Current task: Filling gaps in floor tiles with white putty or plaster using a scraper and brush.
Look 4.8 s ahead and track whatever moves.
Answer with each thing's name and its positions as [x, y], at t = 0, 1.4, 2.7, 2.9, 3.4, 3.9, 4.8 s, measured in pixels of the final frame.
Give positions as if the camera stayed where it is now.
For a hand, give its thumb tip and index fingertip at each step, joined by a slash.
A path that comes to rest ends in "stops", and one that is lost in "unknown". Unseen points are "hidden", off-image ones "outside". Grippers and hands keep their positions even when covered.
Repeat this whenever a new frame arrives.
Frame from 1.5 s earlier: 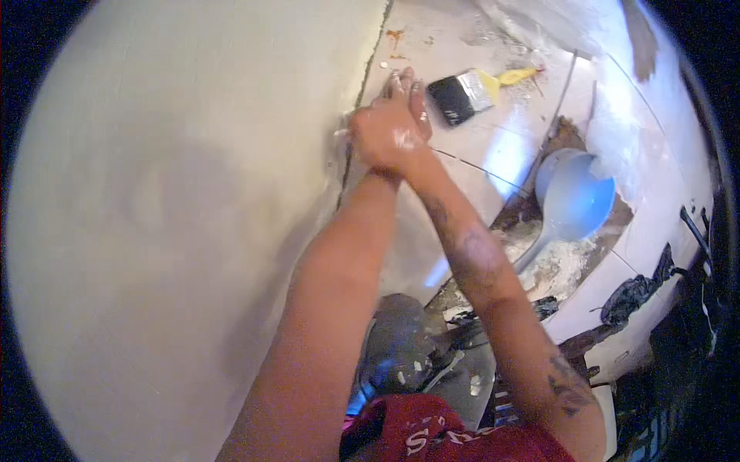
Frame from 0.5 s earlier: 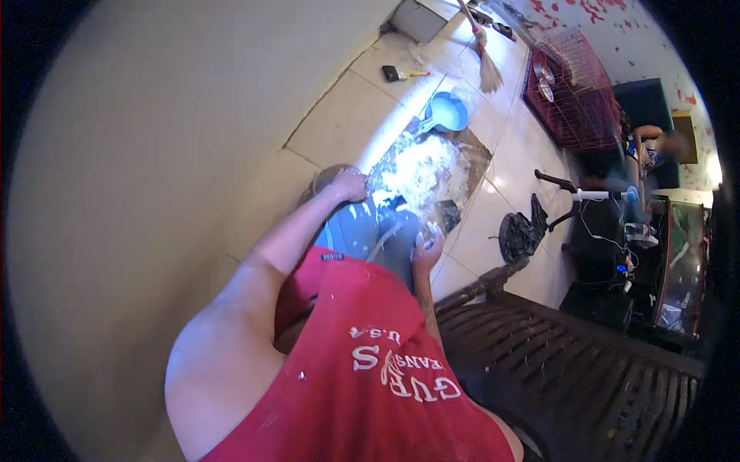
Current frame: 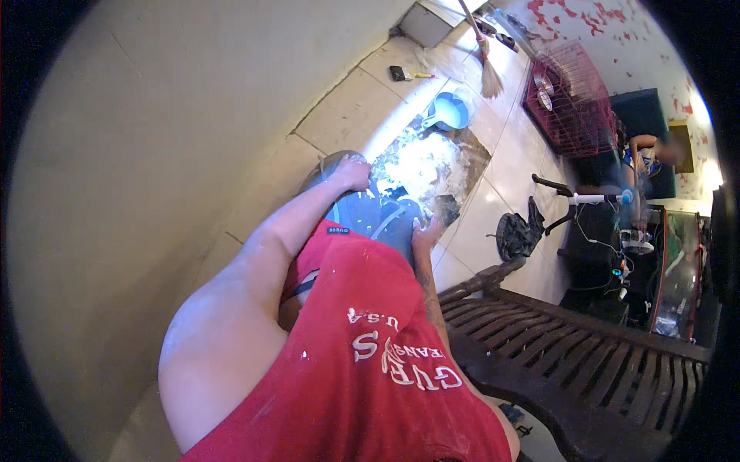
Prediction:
right hand: [412, 220]/[431, 216] [413, 219]/[430, 215] [437, 256]/[442, 254] [434, 247]/[439, 246] [418, 201]/[423, 199] [451, 207]/[462, 202] [450, 223]/[471, 214]

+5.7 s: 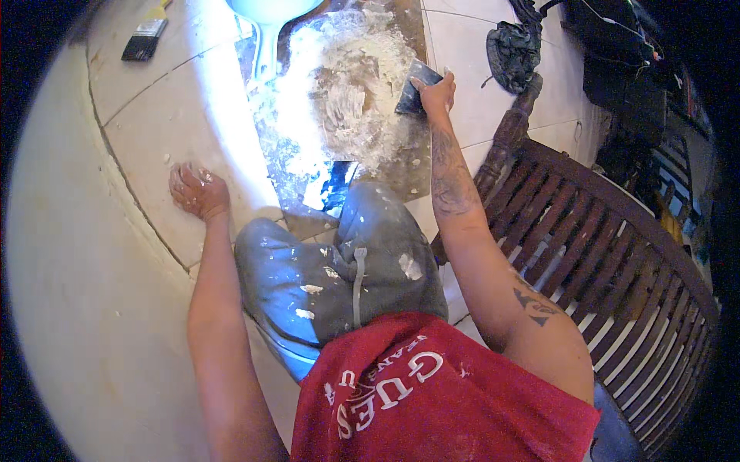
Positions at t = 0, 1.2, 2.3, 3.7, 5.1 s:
black flat scraper: [416, 89] [378, 76] [411, 96] [398, 115] [367, 105]
right hand: [412, 82]/[449, 74] [366, 79]/[364, 40] [404, 87]/[430, 65] [395, 106]/[426, 84] [365, 94]/[390, 66]

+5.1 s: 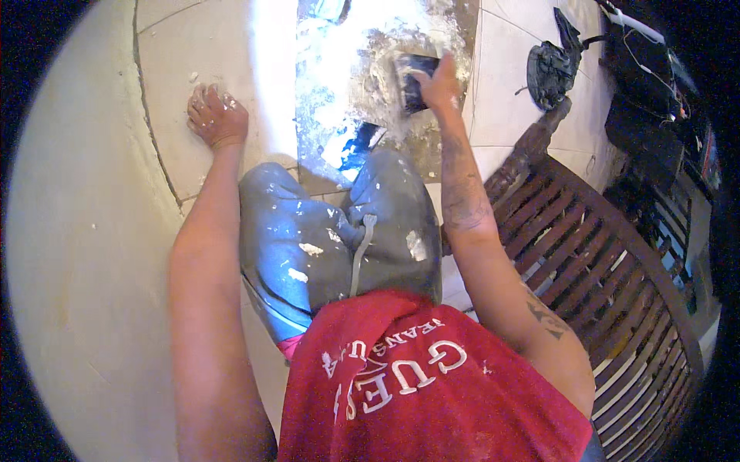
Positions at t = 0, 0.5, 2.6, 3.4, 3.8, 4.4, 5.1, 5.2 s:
black flat scraper: [416, 83] [397, 70] [425, 65] stops
right hand: [415, 73]/[448, 55] [392, 67]/[404, 35] [409, 77]/[419, 64] [410, 73]/[412, 60] [404, 74]/[408, 60] outside outside outside

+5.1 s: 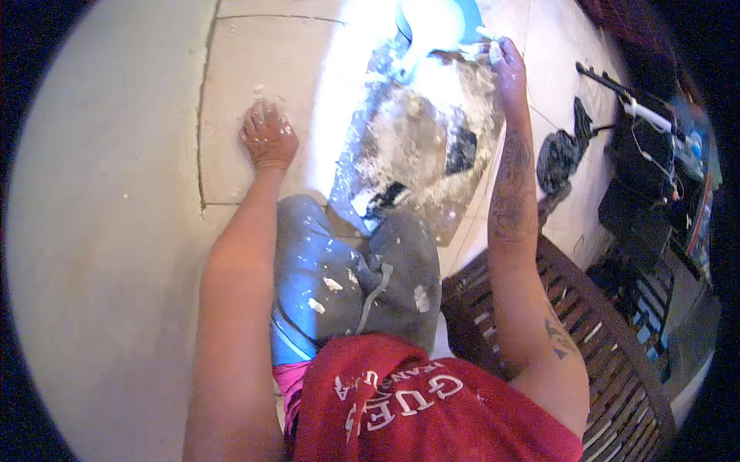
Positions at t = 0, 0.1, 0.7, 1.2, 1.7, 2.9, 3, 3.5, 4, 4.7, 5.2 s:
right hand: [491, 50]/[487, 36] [504, 85]/[499, 74] [439, 170]/[449, 152] [436, 169]/[443, 148] [446, 169]/[455, 148] [440, 171]/[448, 148] [439, 172]/[447, 148] [431, 174]/[436, 153] [430, 166]/[437, 145] [438, 170]/[442, 151] [468, 49]/[470, 28]

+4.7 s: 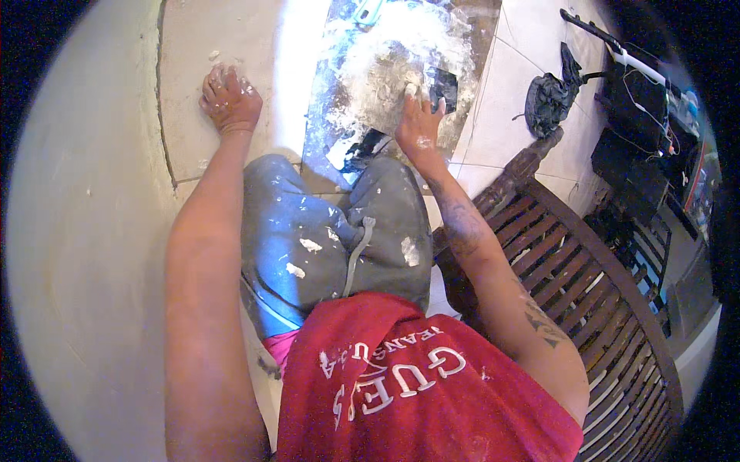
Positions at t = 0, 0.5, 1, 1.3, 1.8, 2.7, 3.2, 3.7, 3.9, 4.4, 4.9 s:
left hand: [245, 81]/[233, 67] [244, 84]/[233, 70] [246, 82]/[234, 69] [243, 82]/[232, 69] [242, 83]/[229, 69] [244, 80]/[232, 67] [247, 82]/[235, 68] [231, 46]/[221, 38] [222, 2]/outside [226, 11]/[218, 5] [227, 10]/[218, 8]
right hand: [409, 115]/[410, 95] outside [453, 52]/[455, 45] [410, 112]/[410, 92] [406, 116]/[416, 90] [401, 124]/[398, 98] [402, 128]/[404, 106] [289, 68]/[271, 29] outside outside unknown

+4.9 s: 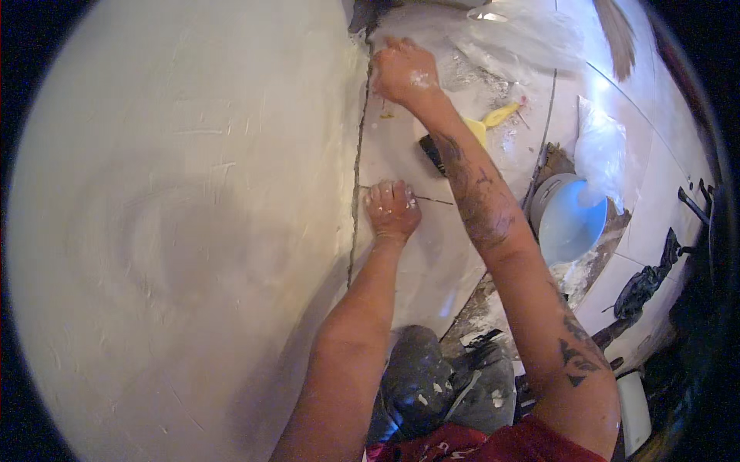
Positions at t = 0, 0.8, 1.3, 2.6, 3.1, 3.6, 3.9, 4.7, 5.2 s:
right hand: [384, 80]/[381, 71] [383, 78]/[383, 79] [354, 91]/[348, 88] [374, 111]/[372, 110] [366, 133]/[358, 120] [374, 121]/[363, 94] [381, 155]/[366, 136] [381, 102]/[371, 91] [389, 144]/[370, 124]

